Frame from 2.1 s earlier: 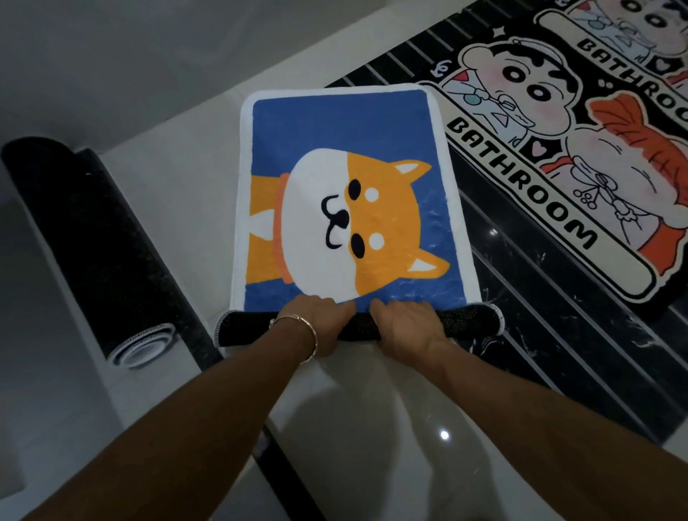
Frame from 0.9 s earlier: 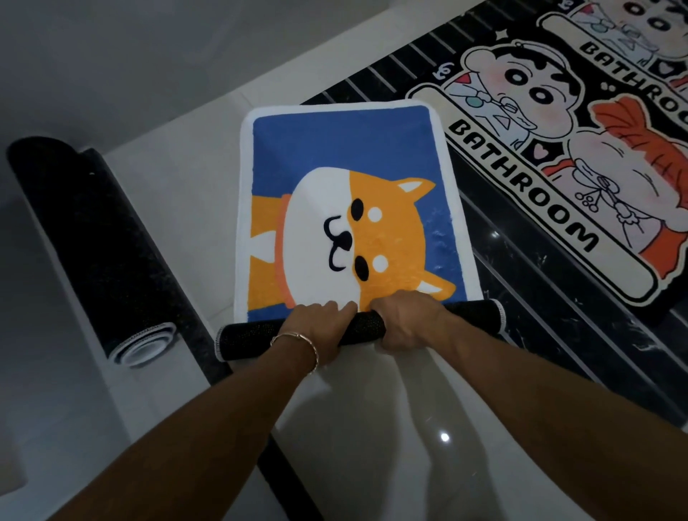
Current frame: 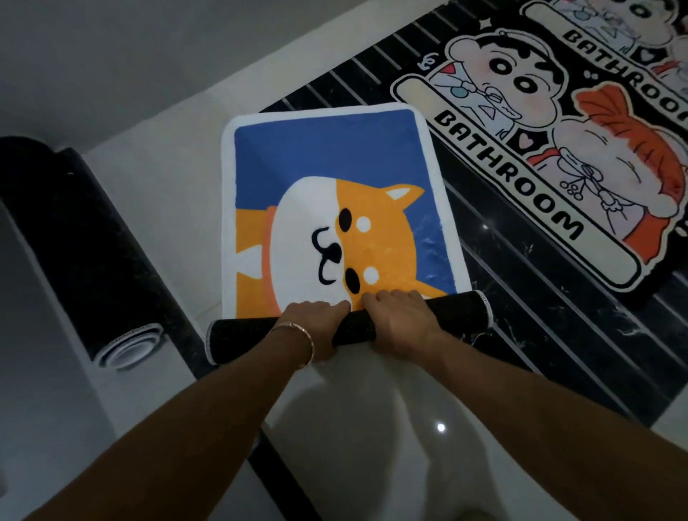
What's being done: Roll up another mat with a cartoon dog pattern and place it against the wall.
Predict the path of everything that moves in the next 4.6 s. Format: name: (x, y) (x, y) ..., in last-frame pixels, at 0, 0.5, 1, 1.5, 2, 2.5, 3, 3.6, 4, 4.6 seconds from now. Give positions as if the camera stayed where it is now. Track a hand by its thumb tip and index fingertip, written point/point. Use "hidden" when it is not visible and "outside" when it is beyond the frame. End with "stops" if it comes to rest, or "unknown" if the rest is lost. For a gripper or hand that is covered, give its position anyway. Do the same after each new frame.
blue cartoon dog mat with black backing: (339, 234) (339, 236) (341, 234) (344, 235) (345, 243) (343, 249) (343, 259) (347, 263) (340, 262) (337, 258)
left hand: (335, 335)/(340, 313) (338, 341)/(348, 306) (339, 328)/(352, 290) (332, 318)/(342, 278) (333, 318)/(345, 277) (333, 322)/(344, 278) (341, 329)/(351, 275) (354, 348)/(342, 304) (352, 353)/(349, 294) (350, 336)/(350, 282)
right hand: (374, 332)/(370, 307) (377, 332)/(364, 299) (378, 321)/(373, 292) (387, 316)/(378, 286) (380, 329)/(377, 292) (377, 335)/(373, 293) (375, 333)/(366, 287) (384, 344)/(367, 305) (382, 339)/(360, 290) (386, 316)/(370, 285)

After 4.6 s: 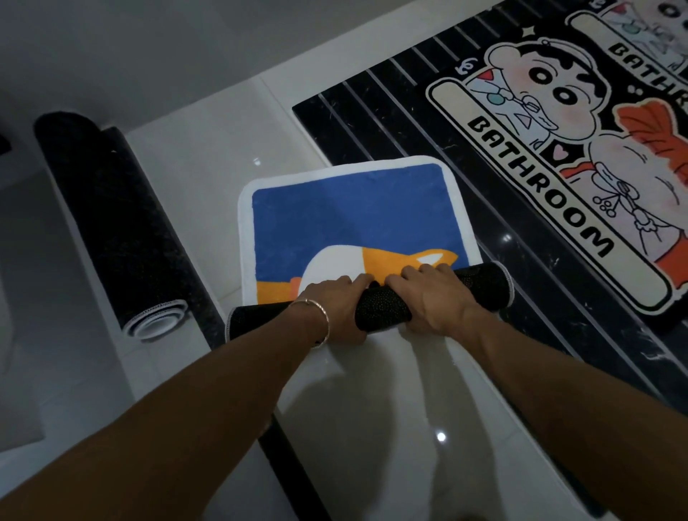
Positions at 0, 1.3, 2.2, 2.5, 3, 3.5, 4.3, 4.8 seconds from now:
blue cartoon dog mat with black backing: (360, 254) (370, 282) (371, 279) (374, 281) (375, 290) (376, 298) (376, 293) (383, 258)
left hand: (367, 331)/(371, 278) (375, 342)/(376, 315) (370, 322)/(370, 280) (367, 319)/(364, 280) (370, 320)/(365, 269) (375, 322)/(369, 272) (365, 319)/(374, 269) (377, 241)/(351, 197)
right hand: (403, 315)/(390, 282) (404, 344)/(390, 294) (388, 331)/(388, 286) (389, 333)/(387, 281) (385, 332)/(388, 280) (385, 330)/(387, 278) (387, 329)/(387, 264) (376, 277)/(409, 251)

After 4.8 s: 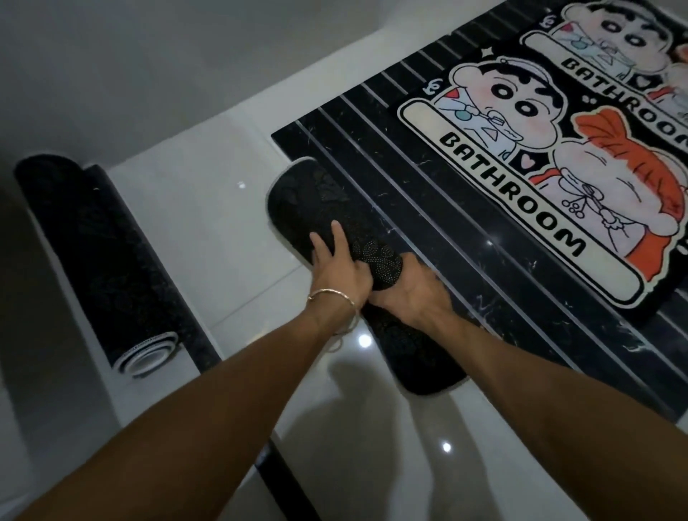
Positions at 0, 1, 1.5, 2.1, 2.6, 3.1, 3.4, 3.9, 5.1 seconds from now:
blue cartoon dog mat with black backing: (369, 275) (288, 197) (280, 198) (193, 212) (159, 220) (127, 219) (139, 222) (130, 223) (136, 220)
left hand: (362, 259)/(334, 218) (306, 195)/(292, 187) (293, 192)/(292, 193) (207, 202)/(204, 202) (174, 229)/(154, 224) (154, 240)/(136, 229) (165, 248)/(147, 231) (143, 231)/(145, 230) (172, 249)/(146, 229)
right hand: (363, 293)/(394, 266) (291, 231)/(305, 197) (280, 228)/(286, 197) (210, 234)/(215, 210) (185, 237)/(184, 211) (145, 241)/(173, 203) (165, 243)/(188, 203) (160, 242)/(179, 208) (191, 240)/(191, 225)

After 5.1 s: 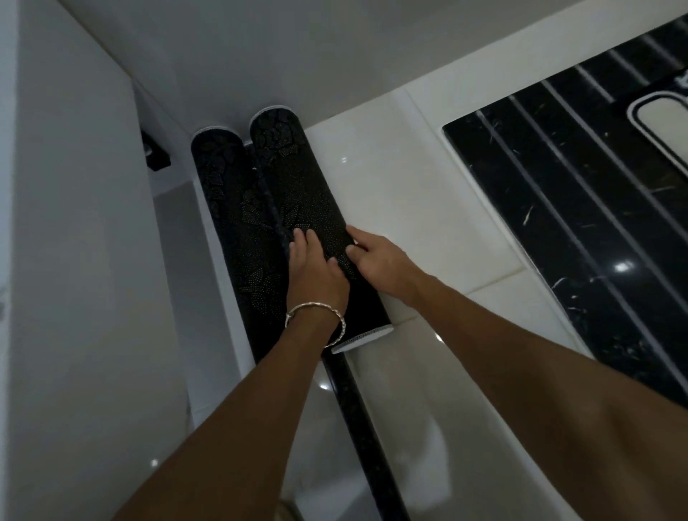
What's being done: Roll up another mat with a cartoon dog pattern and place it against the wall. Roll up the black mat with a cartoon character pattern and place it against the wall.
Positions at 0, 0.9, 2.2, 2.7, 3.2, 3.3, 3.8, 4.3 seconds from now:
blue cartoon dog mat with black backing: (317, 230) (343, 193) hidden hidden hidden hidden hidden hidden
left hand: (329, 256)/(305, 227) (626, 77)/(595, 14) unknown
right hand: (348, 247)/(345, 227) outside/(684, 60) unknown

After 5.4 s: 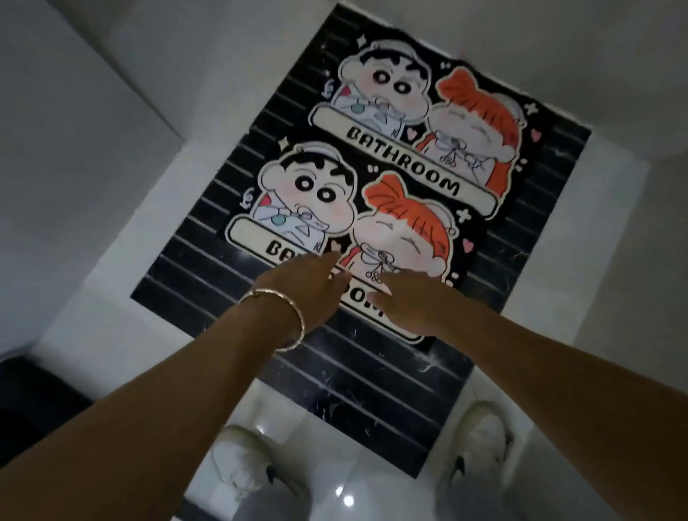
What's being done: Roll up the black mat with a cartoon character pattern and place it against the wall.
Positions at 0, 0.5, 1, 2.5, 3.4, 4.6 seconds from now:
black cartoon character BATHROOM mat: (344, 242) (344, 242) (344, 242) (350, 233) (354, 250) (312, 225)
left hand: (347, 265)/(340, 241) (358, 304)/(353, 287) (352, 290)/(377, 248) (387, 256)/(370, 256) (355, 286)/(347, 285) (321, 303)/(323, 295)
right hand: (368, 290)/(379, 278) (398, 298)/(408, 288) (391, 225)/(405, 204) (427, 220)/(459, 195) (417, 225)/(429, 209) (344, 314)/(333, 286)

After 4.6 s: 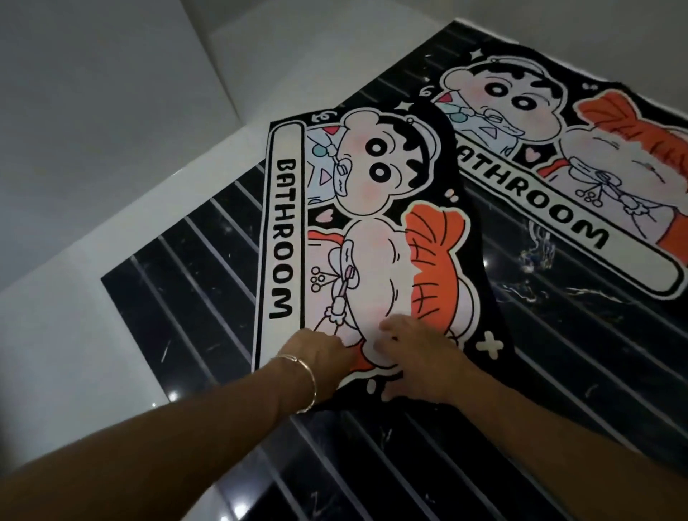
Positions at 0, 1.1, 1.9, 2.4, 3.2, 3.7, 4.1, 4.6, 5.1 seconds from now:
left hand: (344, 360)/(352, 349) (360, 345)/(364, 336) (359, 355)/(361, 340) (376, 370)/(365, 351) (361, 360)/(365, 344) (361, 363)/(361, 350) (364, 361)/(372, 331) (366, 357)/(368, 334) (370, 352)/(370, 331)
right hand: (378, 392)/(370, 339) (383, 378)/(371, 335) (408, 385)/(402, 365) (414, 397)/(405, 368) (399, 360)/(403, 355) (403, 361)/(402, 354) (399, 359)/(402, 358) (401, 358)/(403, 351) (409, 353)/(411, 350)

